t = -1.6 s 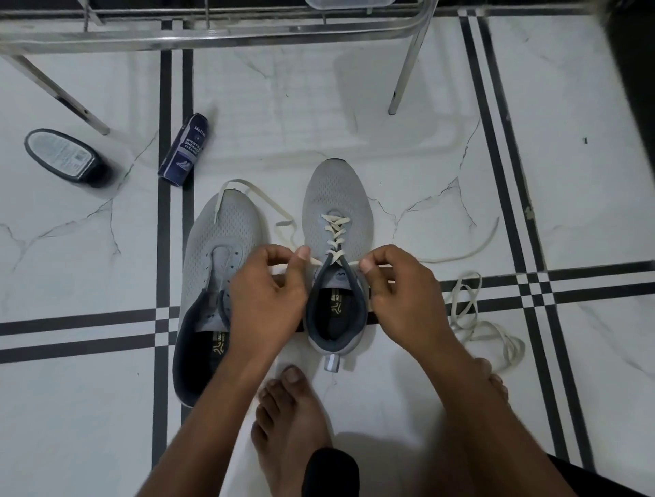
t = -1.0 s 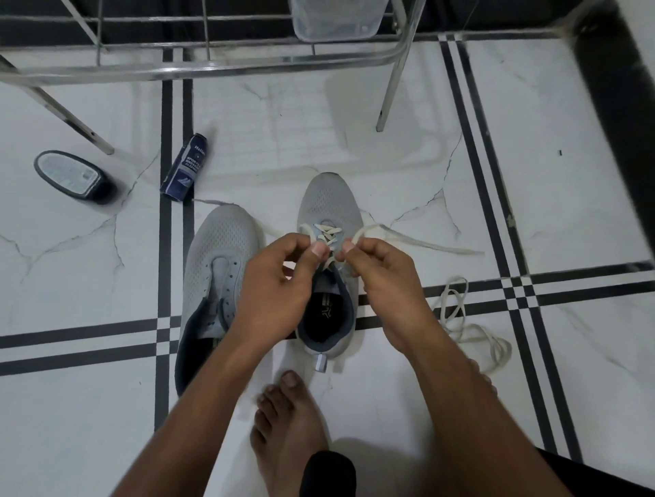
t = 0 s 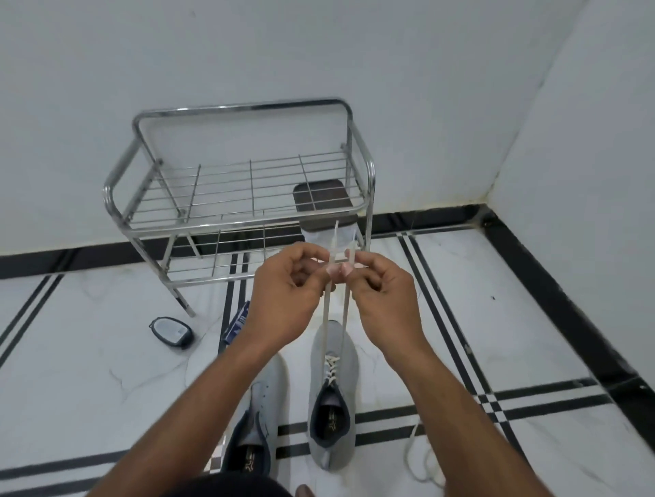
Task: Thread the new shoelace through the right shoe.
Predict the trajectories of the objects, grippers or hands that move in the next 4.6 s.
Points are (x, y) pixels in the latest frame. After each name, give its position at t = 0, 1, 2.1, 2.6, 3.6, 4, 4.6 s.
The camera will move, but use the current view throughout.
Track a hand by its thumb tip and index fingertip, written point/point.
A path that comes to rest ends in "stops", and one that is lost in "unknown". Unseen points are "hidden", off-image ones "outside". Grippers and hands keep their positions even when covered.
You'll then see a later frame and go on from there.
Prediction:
cream flat shoelace: (336, 323) (338, 317) (326, 350) (329, 357) (337, 356) (333, 364) (331, 367)
left hand: (334, 266)/(331, 260) (339, 250)/(342, 252) (336, 303)/(337, 307) (327, 324)/(329, 323) (334, 326)/(346, 352) (295, 351)/(293, 360) (297, 380)/(309, 354)
right hand: (348, 263)/(345, 256) (355, 246)/(353, 240) (327, 330)/(320, 337) (338, 323)/(333, 339) (349, 340)/(344, 336) (375, 361)/(378, 367) (362, 382)/(369, 355)

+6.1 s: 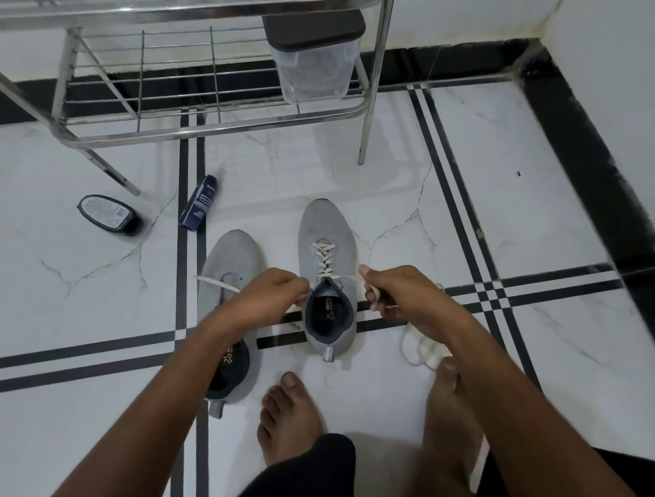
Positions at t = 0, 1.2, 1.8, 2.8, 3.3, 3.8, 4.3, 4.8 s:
gray sneaker: (329, 278) (329, 278) (329, 278) (329, 278) (329, 278) (332, 276) (354, 230) (356, 232)
gray sneaker: (227, 313) (227, 313) (227, 313) (227, 313) (227, 313) (227, 313) (227, 313) (263, 290)
cream flat shoelace: (326, 270) (337, 259) (334, 259) (330, 275) (329, 277) (335, 280) (354, 228) (354, 228)
left hand: (310, 282)/(301, 303) (329, 253)/(335, 245) (335, 275)/(322, 258) (283, 267)/(282, 278) (309, 277)/(311, 277) (331, 291)/(329, 265) (302, 269)/(301, 257) (263, 295)/(255, 279)
right hand: (360, 270)/(365, 295) (339, 256)/(329, 265) (340, 256)/(338, 254) (376, 293)/(380, 296) (353, 288)/(356, 290) (354, 291)/(360, 279) (368, 257)/(376, 250) (277, 304)/(286, 287)

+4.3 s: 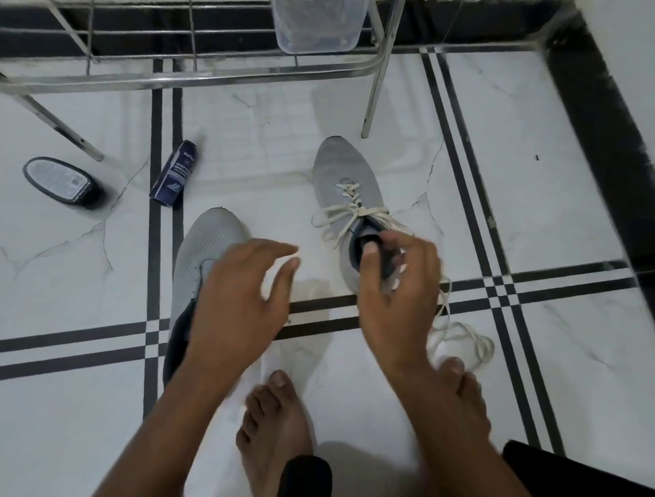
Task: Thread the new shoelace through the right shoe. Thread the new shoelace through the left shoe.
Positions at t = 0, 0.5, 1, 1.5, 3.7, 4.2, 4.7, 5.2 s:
gray sneaker: (200, 292) (247, 282) (258, 279) (258, 279) (258, 279) (260, 286) (258, 305) (258, 308)
cream flat shoelace: (461, 333) (461, 333) (442, 341) (442, 367) (321, 342) (327, 335) stops
left hand: (295, 260)/(294, 245) (247, 287)/(239, 267) (377, 356)/(374, 361) (360, 363)/(367, 367) (258, 260)/(262, 246) (269, 263)/(264, 271) (268, 272)/(264, 278) (265, 275)/(263, 281)
right hand: (374, 248)/(384, 241) (265, 300)/(275, 278) (387, 356)/(382, 357) (371, 322)/(351, 331) (283, 272)/(278, 272) (288, 250)/(284, 251) (281, 267)/(281, 270) (288, 264)/(275, 262)

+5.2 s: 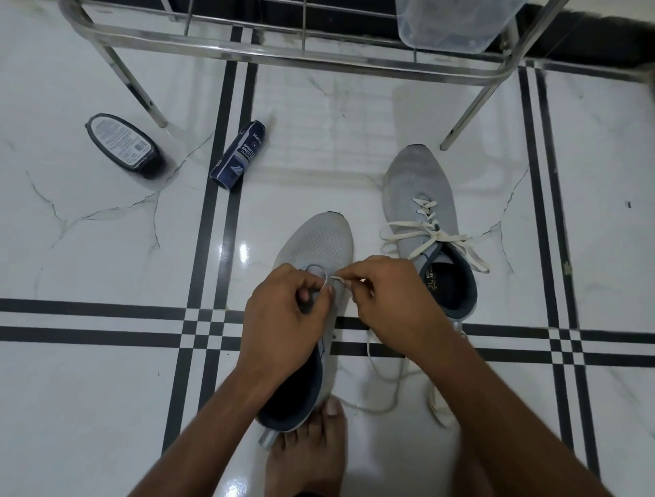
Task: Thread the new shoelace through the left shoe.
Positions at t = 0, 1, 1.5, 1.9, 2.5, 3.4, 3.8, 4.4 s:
cream flat shoelace: (381, 364) (437, 373) (440, 382) (444, 377) (385, 386) (429, 375) stops
left hand: (326, 287)/(325, 294) (314, 286)/(319, 280) (317, 283)/(315, 286) (290, 275)/(297, 274) (311, 295)/(297, 280) (298, 282)/(305, 281) (291, 282)/(300, 273) (295, 260)/(300, 260)
right hand: (350, 278)/(335, 273) (322, 312)/(337, 286) (342, 315)/(359, 335) (325, 301)/(337, 265) (323, 272)/(314, 272) (313, 272)/(304, 274) (307, 276)/(303, 279) (317, 275)/(308, 273)

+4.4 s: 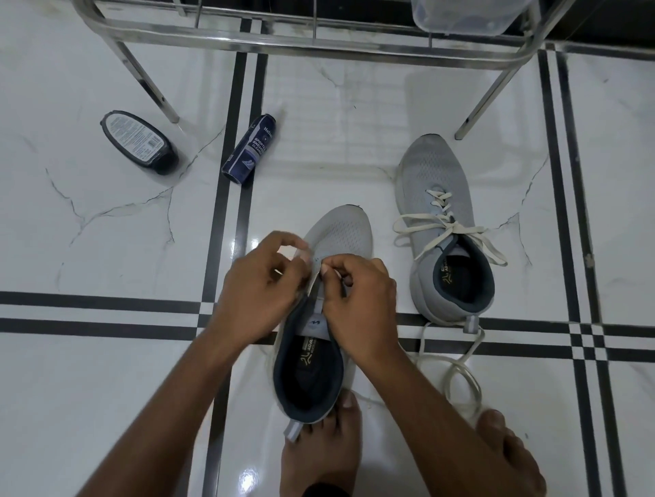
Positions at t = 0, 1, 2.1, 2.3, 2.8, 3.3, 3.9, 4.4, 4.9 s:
gray sneaker: (318, 313) (313, 300) (319, 296) (323, 296) stops
cream flat shoelace: (448, 369) (425, 346) (394, 305) (389, 298) (341, 258) (319, 256) (313, 258) (313, 257) (302, 254)
left hand: (308, 254)/(313, 254) (291, 241)/(290, 241) (231, 258)/(230, 254) (300, 265)/(302, 258) (296, 262)/(297, 252) (292, 262)/(288, 248) (296, 268)/(299, 262) (297, 261)/(298, 257) (300, 269)/(271, 238)
right hand: (329, 269)/(320, 267) (306, 309)/(344, 282) (301, 301)/(347, 261) (299, 301)/(349, 259) (297, 303)/(348, 259) (299, 301)/(350, 258) (297, 303)/(349, 260) (296, 300)/(350, 257) (341, 258)/(351, 242)

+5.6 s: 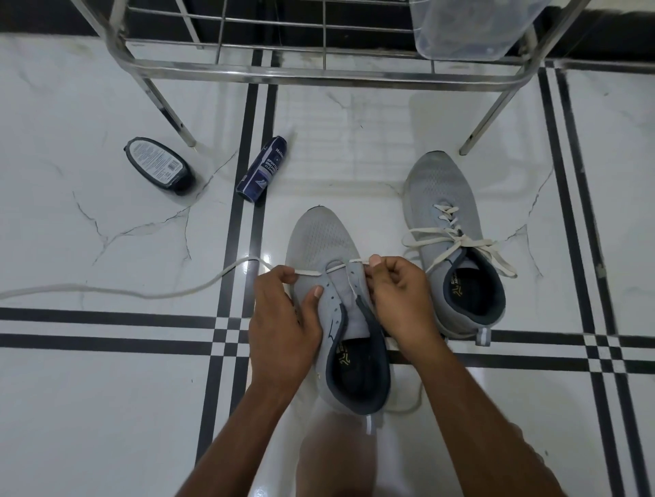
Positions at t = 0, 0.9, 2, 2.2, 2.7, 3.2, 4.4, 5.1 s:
cream flat shoelace: (312, 273) (313, 272) (350, 250) (376, 213) (375, 244) (320, 240) hidden hidden
left hand: (316, 285)/(291, 273) (307, 281)/(300, 281) (341, 153)/(359, 175) outside (318, 212)/(319, 181) (309, 246)/(304, 268) unknown
right hand: (374, 254)/(363, 270) (361, 268)/(369, 269) (386, 140)/(364, 163) outside/(404, 27) outside/(403, 56) (389, 183)/(370, 209) unknown

